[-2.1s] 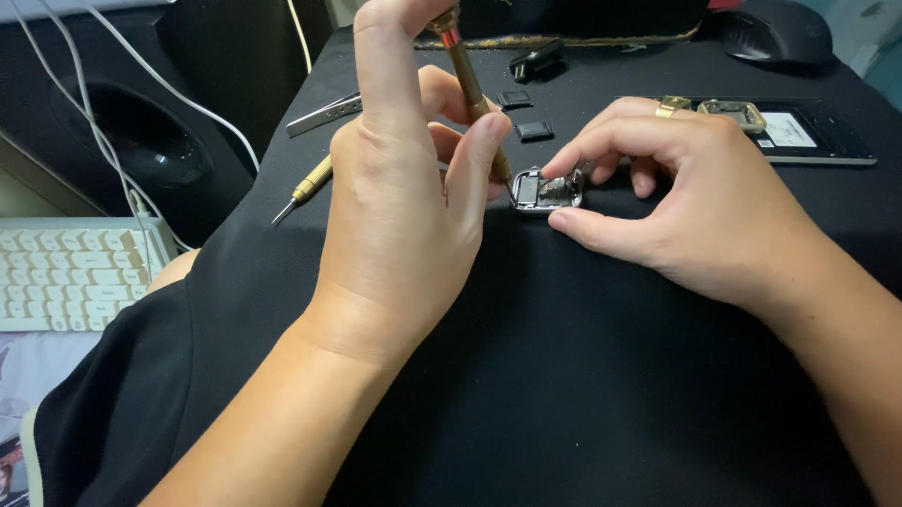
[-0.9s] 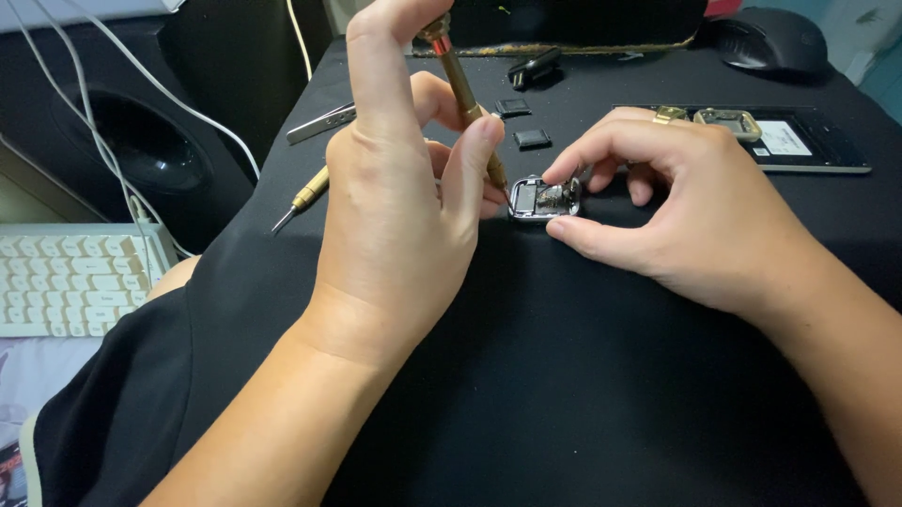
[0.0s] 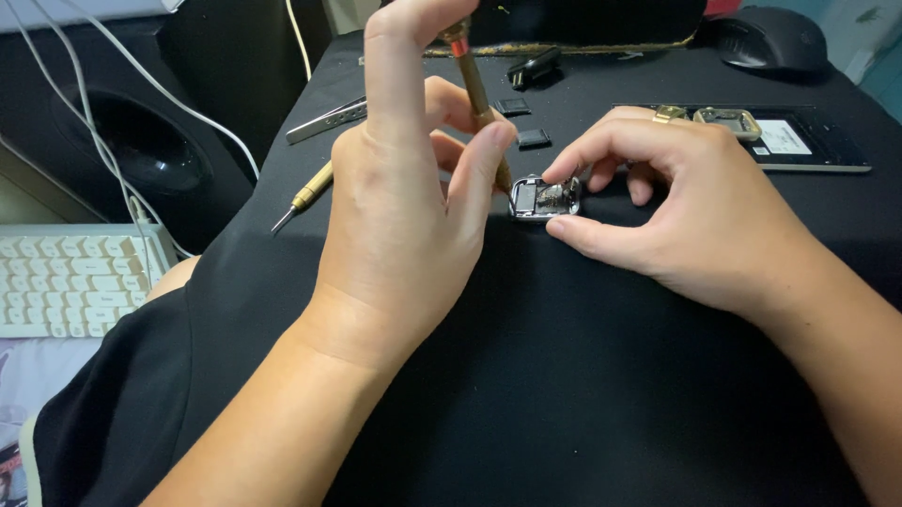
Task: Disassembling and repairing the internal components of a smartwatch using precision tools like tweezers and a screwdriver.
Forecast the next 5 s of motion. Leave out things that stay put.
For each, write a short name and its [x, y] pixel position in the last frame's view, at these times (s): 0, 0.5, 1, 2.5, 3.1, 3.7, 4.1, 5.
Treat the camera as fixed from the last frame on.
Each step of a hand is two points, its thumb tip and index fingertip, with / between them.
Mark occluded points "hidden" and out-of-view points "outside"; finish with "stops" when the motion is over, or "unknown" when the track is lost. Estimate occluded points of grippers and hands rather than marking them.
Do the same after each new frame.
brass screwdriver with red band: [482, 111] [503, 119] [498, 118] [459, 169] [468, 160] [471, 168] [455, 140] [489, 146]
left hand: [502, 127]/[466, 11] [508, 141]/[504, 20] [496, 137]/[490, 15] [519, 256]/[527, 207] [531, 228]/[527, 210] [529, 236]/[533, 219] [489, 191]/[498, 187] [534, 194]/[506, 164]
right hand: [557, 231]/[547, 186] [558, 228]/[553, 180] [559, 230]/[551, 184] [544, 254]/[528, 196] [552, 233]/[556, 165] [551, 234]/[552, 175] [552, 238]/[538, 202] [553, 234]/[561, 168]

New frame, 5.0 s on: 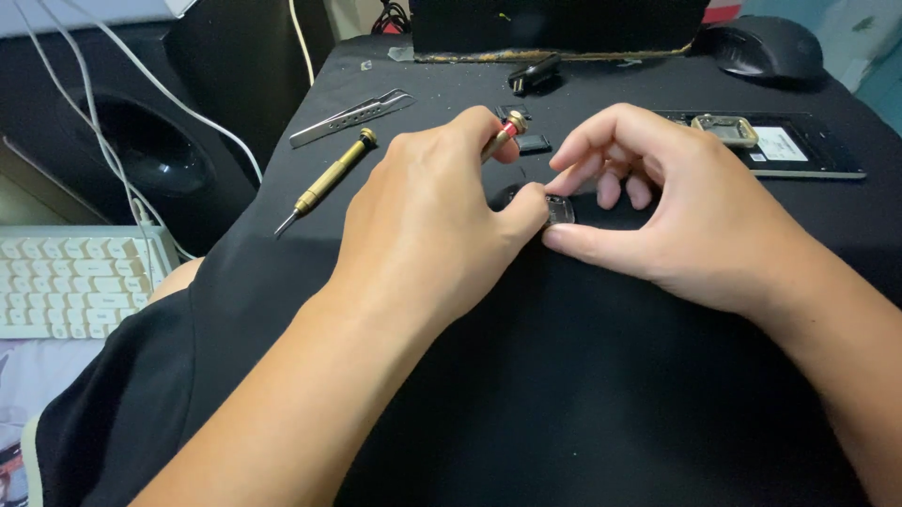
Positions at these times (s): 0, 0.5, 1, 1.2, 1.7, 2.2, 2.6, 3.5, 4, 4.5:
brass screwdriver with red band: [488, 151] [487, 182] [485, 179] [457, 139] [264, 115] [285, 126] [289, 123] [414, 129] [437, 132] [438, 135]
open dark smartwatch case: [544, 210] [540, 210] [536, 205] [534, 206] [523, 212] [528, 205] stops
left hand: [532, 198]/[504, 168] [473, 201]/[516, 179] [482, 190]/[500, 186] [461, 147]/[485, 158] [259, 91]/[288, 94] [310, 130]/[300, 112] [313, 127]/[300, 109] [428, 139]/[424, 96] [457, 146]/[456, 101] [458, 149]/[456, 106]
right hand: [551, 237]/[558, 173] [554, 231]/[553, 195] [546, 218]/[510, 191] [549, 216]/[498, 188] [542, 223]/[487, 191] [536, 234]/[524, 150] [533, 236]/[532, 152] [541, 203]/[554, 166] [546, 205]/[550, 188] [546, 206]/[552, 200]

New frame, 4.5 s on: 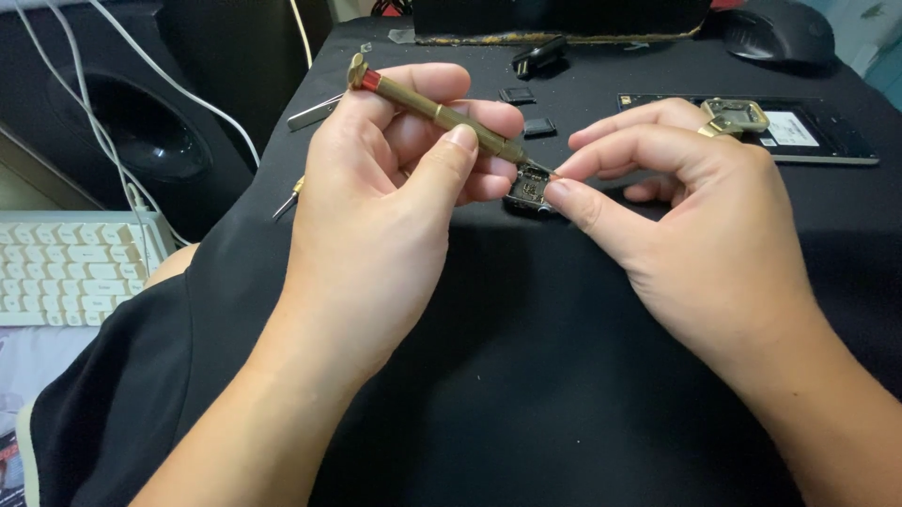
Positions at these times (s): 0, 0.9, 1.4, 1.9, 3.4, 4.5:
brass screwdriver with red band: [443, 115] [432, 78] [484, 105] [489, 115] [490, 118] [502, 118]
left hand: [463, 130]/[462, 85] [451, 95]/[441, 61] [499, 124]/[492, 96] [502, 128]/[500, 104] [500, 145]/[498, 83] [498, 147]/[530, 98]
right hand: [553, 191]/[559, 185] [529, 218]/[544, 177] [532, 195]/[544, 193] [534, 195]/[545, 193] [536, 190]/[544, 193] [542, 201]/[544, 194]

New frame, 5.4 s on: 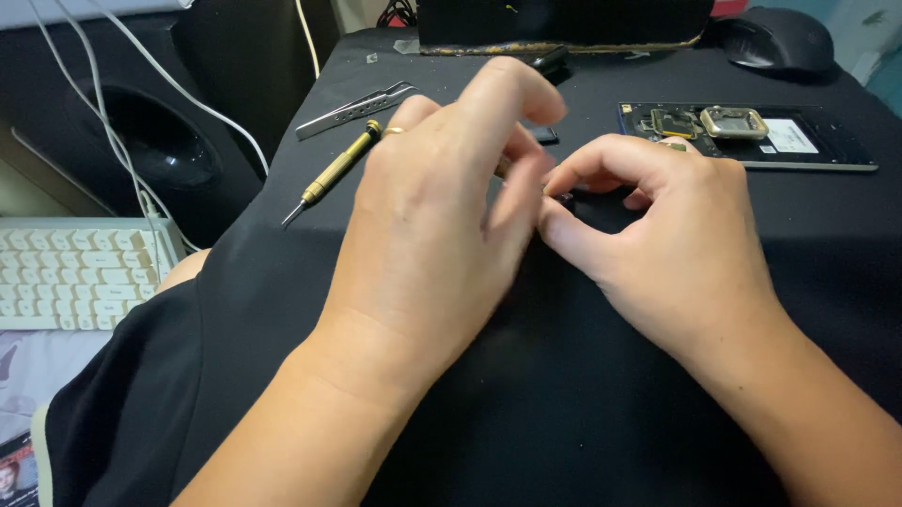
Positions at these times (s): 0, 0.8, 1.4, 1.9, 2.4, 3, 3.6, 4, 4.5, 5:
brass screwdriver with red band: [506, 158] [497, 131] [446, 138] [438, 282] [347, 203] [313, 125] [311, 135] [386, 112] [438, 136] [444, 143]
open dark smartwatch case: [557, 197] [539, 192] [534, 194] [532, 196] [535, 200] [537, 190] stops
left hand: [493, 172]/[540, 129] [490, 157]/[530, 112] [461, 135]/[477, 45] [420, 162]/[430, 170] [295, 109]/[300, 89] [291, 99]/[276, 56] [289, 103]/[269, 60] [371, 87]/[344, 16] [433, 112]/[415, 36] [434, 116]/[418, 42]
right hand: [541, 206]/[544, 202] [543, 207]/[545, 201] [537, 214]/[542, 204] [534, 211]/[541, 199] [536, 233]/[545, 185] [541, 222]/[554, 168] [536, 208]/[557, 168] [541, 190]/[547, 169] [540, 195]/[543, 186] [543, 194]/[544, 191]

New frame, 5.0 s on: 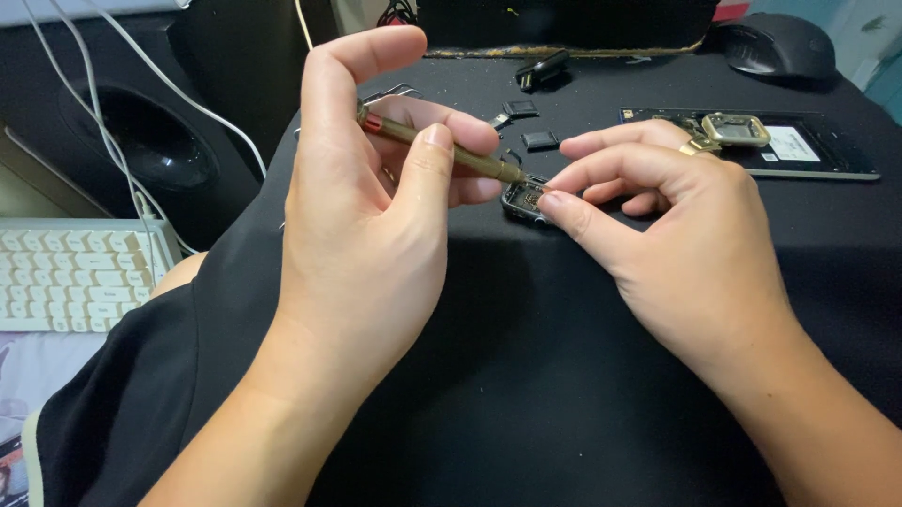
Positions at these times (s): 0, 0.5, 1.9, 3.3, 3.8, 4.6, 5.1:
brass screwdriver with red band: [448, 151] [449, 152] [449, 152] [450, 150] [432, 146] [458, 131] [471, 138]
left hand: [438, 124]/[422, 49] [437, 121]/[423, 54] [434, 122]/[418, 62] [432, 123]/[423, 60] [415, 115]/[401, 59] [480, 125]/[476, 62] [482, 138]/[491, 79]
right hand: [546, 202]/[547, 198] [536, 218]/[551, 176] [549, 203]/[553, 203] [546, 213]/[551, 195] [533, 231]/[555, 197] [544, 199]/[546, 205] [544, 201]/[546, 207]

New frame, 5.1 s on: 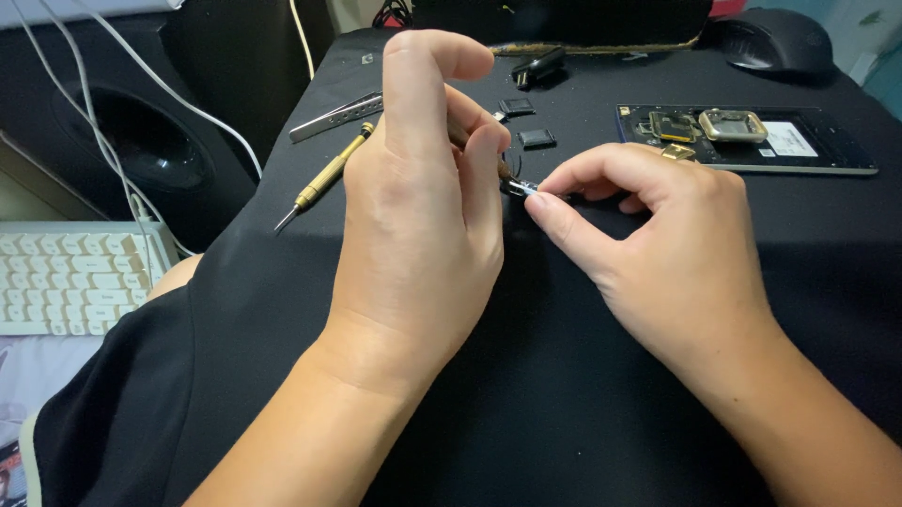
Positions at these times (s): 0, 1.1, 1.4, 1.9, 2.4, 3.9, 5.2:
brass screwdriver with red band: [462, 138] [487, 132] [494, 130] [500, 124] hidden [498, 120] [511, 117]
left hand: [474, 137]/[482, 78] [489, 147]/[508, 84] [494, 130]/[516, 112] [489, 146]/[522, 103] [492, 160]/[538, 113] [495, 153]/[521, 86] [514, 154]/[532, 92]

